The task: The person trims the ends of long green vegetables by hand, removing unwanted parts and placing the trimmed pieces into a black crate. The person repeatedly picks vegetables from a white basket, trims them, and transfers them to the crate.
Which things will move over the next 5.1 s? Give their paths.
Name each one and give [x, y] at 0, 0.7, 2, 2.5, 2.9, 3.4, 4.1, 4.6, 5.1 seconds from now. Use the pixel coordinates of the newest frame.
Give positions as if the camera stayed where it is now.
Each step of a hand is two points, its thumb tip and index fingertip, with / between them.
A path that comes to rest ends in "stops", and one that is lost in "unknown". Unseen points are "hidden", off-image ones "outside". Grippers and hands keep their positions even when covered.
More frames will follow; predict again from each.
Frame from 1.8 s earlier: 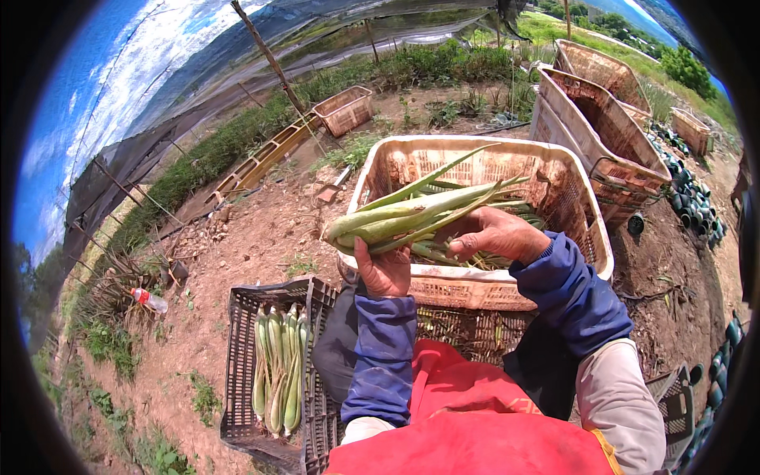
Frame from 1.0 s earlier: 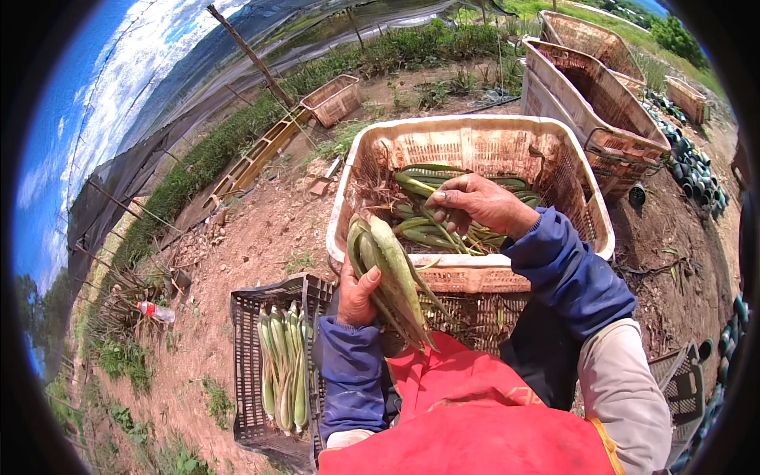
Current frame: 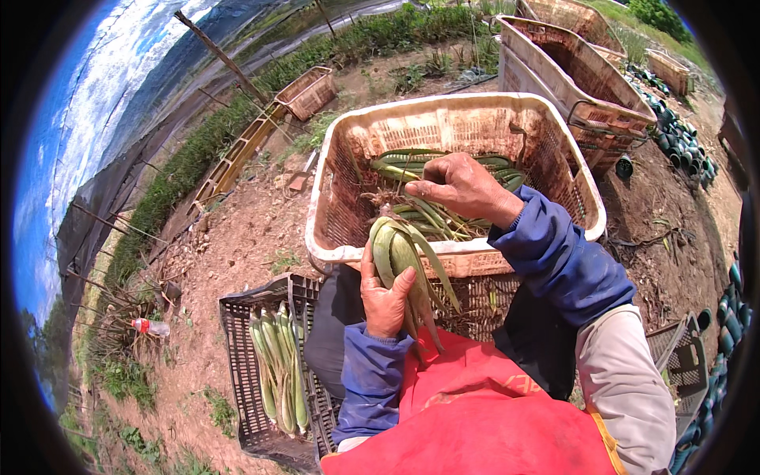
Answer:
large aloe plant: [400, 267] [401, 278] [407, 280] [390, 276] [401, 270] [367, 294] [363, 300] [351, 311] [384, 302]
thin aloe leaf: hidden hidden [467, 264] [464, 248] [456, 259] [560, 204] hidden hidden hidden
left hand: [415, 272]/[377, 235] [377, 281]/[381, 248] [387, 271]/[391, 236] [395, 273]/[363, 249] [420, 274]/[383, 246] [344, 290]/[340, 259] [314, 287]/[346, 253] [303, 300]/[314, 263] [355, 282]/[365, 263]
right hand: [412, 195]/[430, 186] [393, 225]/[387, 232] [392, 215]/[389, 214] [405, 197]/[404, 201] [395, 214]/[409, 211] [515, 124]/[529, 136] [700, 347]/[702, 356] [586, 318]/[588, 315] [577, 349]/[581, 358]

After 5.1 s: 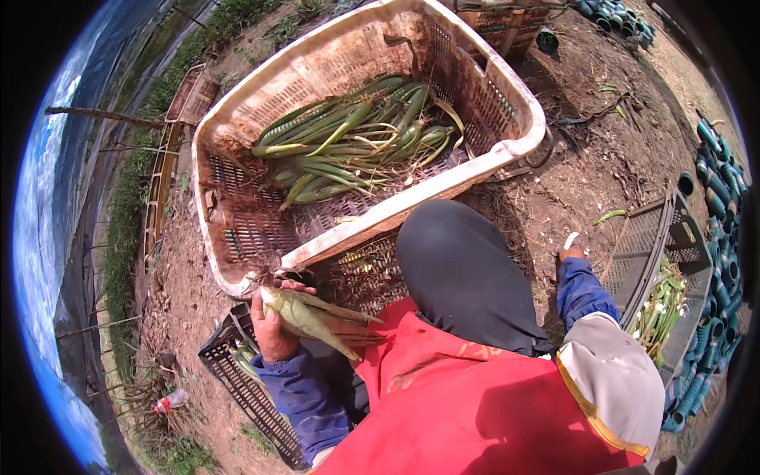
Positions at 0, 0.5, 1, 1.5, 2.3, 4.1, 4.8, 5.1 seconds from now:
large aloe plant: [309, 318] [356, 309] hidden hidden hidden [300, 323] [312, 314] [319, 308]
small knife: [571, 241] [580, 182] [582, 125] [537, 162] [483, 203] [238, 309] [226, 249] [262, 212]
left hand: [271, 313]/[275, 281] [291, 286]/[301, 294] [424, 264]/[412, 230] [407, 293]/[401, 267] [426, 276]/[422, 258] [217, 264]/[219, 246] [241, 251]/[240, 224] [247, 250]/[251, 234]
right hand: [557, 245]/[565, 252] [575, 187]/[573, 189] [573, 139]/[570, 134] [494, 210]/[491, 214] [469, 212]/[459, 217] [272, 247]/[261, 234] [270, 213]/[270, 196] [297, 174]/[301, 162]

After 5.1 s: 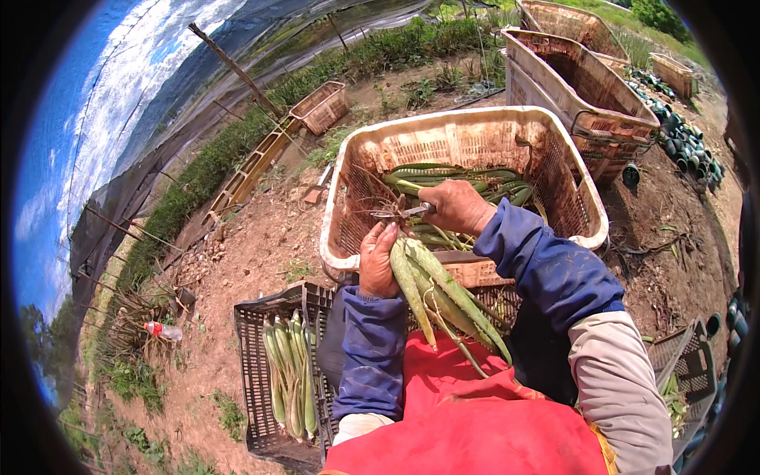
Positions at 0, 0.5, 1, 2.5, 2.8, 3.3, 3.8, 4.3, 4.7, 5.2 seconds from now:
large aloe plant: [433, 285] [395, 316] [358, 302] [374, 245] [387, 255] [409, 269] [413, 270] [429, 273] [428, 277] [393, 283]
dark green aloe leaf: hidden hidden hidden hidden hidden hidden hidden [456, 267] [459, 254] [461, 241]
left hand: [388, 229]/[396, 221] [327, 269]/[335, 263] [297, 262]/[301, 257] [336, 226]/[346, 192] [401, 254]/[382, 224] [423, 267]/[403, 233] [398, 275]/[413, 239] [379, 252]/[403, 226] [422, 268]/[417, 243] [331, 267]/[356, 237]
right hand: [433, 204]/[440, 198] [618, 154]/[625, 150] [627, 299]/[626, 302] [390, 237]/[366, 229] [407, 194]/[408, 207] [381, 225]/[406, 222] [383, 215]/[396, 215] [384, 217]/[384, 209] [383, 227]/[393, 220] [400, 196]/[406, 206]

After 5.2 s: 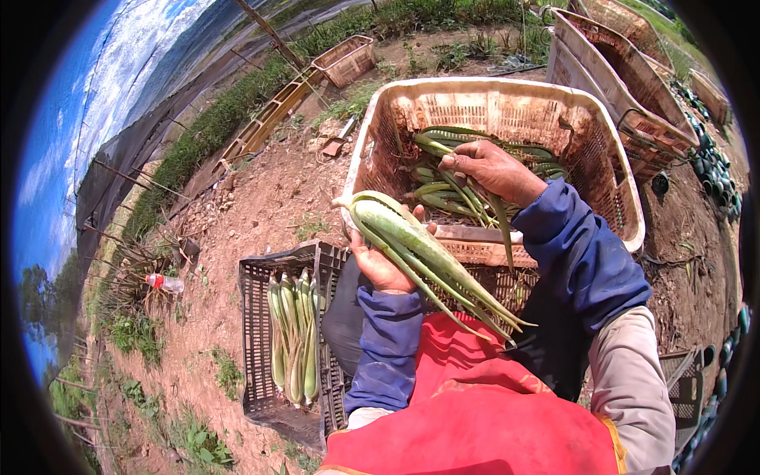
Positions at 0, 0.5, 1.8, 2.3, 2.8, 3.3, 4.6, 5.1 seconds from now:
large aloe plant: [416, 252] [379, 277] [284, 337] stops
small aloe plant with roots: hidden hidden [490, 165] [490, 165] [490, 165] [491, 156] [459, 209] [425, 195]
dark green aloe leaf: [501, 220] [516, 214] hidden hidden hidden hidden hidden hidden
light green aloe leaf: hidden hidden hidden hidden hidden hidden [477, 149] [537, 158]
left hand: [353, 230]/[386, 199] [307, 279]/[329, 249] [258, 317]/[263, 311] [292, 266]/[304, 255] [302, 265]/[312, 253] [313, 259]/[321, 247] [439, 213]/[454, 180] [443, 205]/[424, 169]
right hand: [442, 161]/[445, 172] [464, 163]/[465, 172] [707, 212]/[709, 222] [733, 269]/[736, 276] [517, 168]/[510, 156] [517, 175]/[515, 161] [458, 131]/[448, 137] [511, 97]/[502, 97]

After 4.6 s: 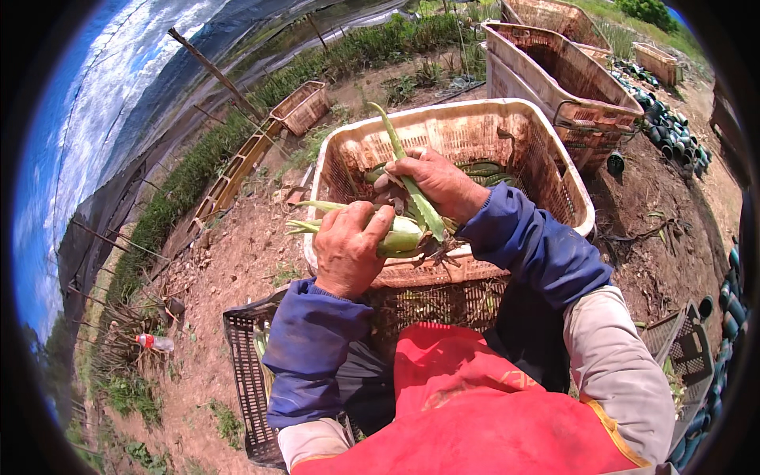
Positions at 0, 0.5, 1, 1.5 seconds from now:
small aloe plant with roots: [389, 234] [354, 227] [381, 242] [375, 258]
light green aloe leaf: [407, 178] [465, 174] hidden hidden
left hand: [383, 241]/[389, 210] [378, 234]/[360, 206] [404, 243]/[374, 224] [400, 262]/[372, 241]
right hand: [388, 166]/[381, 173] [430, 125]/[424, 127] [375, 185]/[379, 198] [379, 209]/[389, 212]

